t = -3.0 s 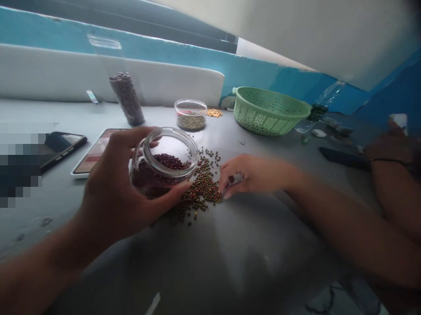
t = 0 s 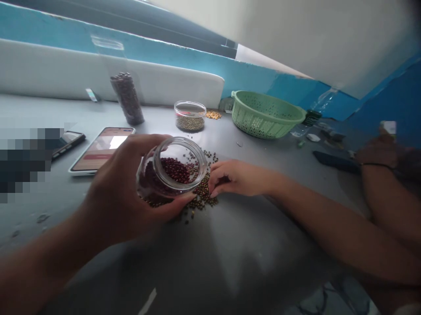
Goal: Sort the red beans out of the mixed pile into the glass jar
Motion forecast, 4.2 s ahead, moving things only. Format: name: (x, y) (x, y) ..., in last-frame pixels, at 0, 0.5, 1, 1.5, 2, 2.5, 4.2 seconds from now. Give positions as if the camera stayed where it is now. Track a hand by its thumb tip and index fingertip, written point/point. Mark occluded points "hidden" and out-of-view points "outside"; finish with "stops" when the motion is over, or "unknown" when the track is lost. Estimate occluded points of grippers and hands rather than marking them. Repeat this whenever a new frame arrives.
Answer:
clear glass jar with red beans: (171, 171) (170, 171) (171, 172) (174, 173) (174, 175) (188, 200) (196, 208)
left hand: (184, 188)/(171, 138) (185, 189)/(169, 140) (184, 189)/(169, 139) (186, 190)/(172, 141) (186, 193)/(171, 146) (199, 218)/(194, 171) (178, 217)/(196, 176)
right hand: (211, 196)/(212, 196) (218, 204)/(214, 204) (217, 205)/(217, 203) (214, 201)/(211, 203) (211, 179)/(211, 182) (219, 198)/(201, 196) (189, 266)/(197, 218)

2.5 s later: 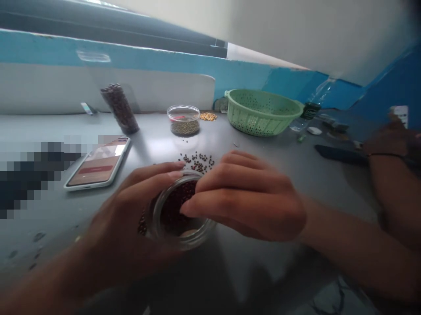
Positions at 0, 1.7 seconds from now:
clear glass jar with red beans: (179, 211) (185, 220)
left hand: (192, 228)/(184, 180) (170, 229)/(178, 189)
right hand: (205, 210)/(186, 209) (181, 282)/(190, 228)

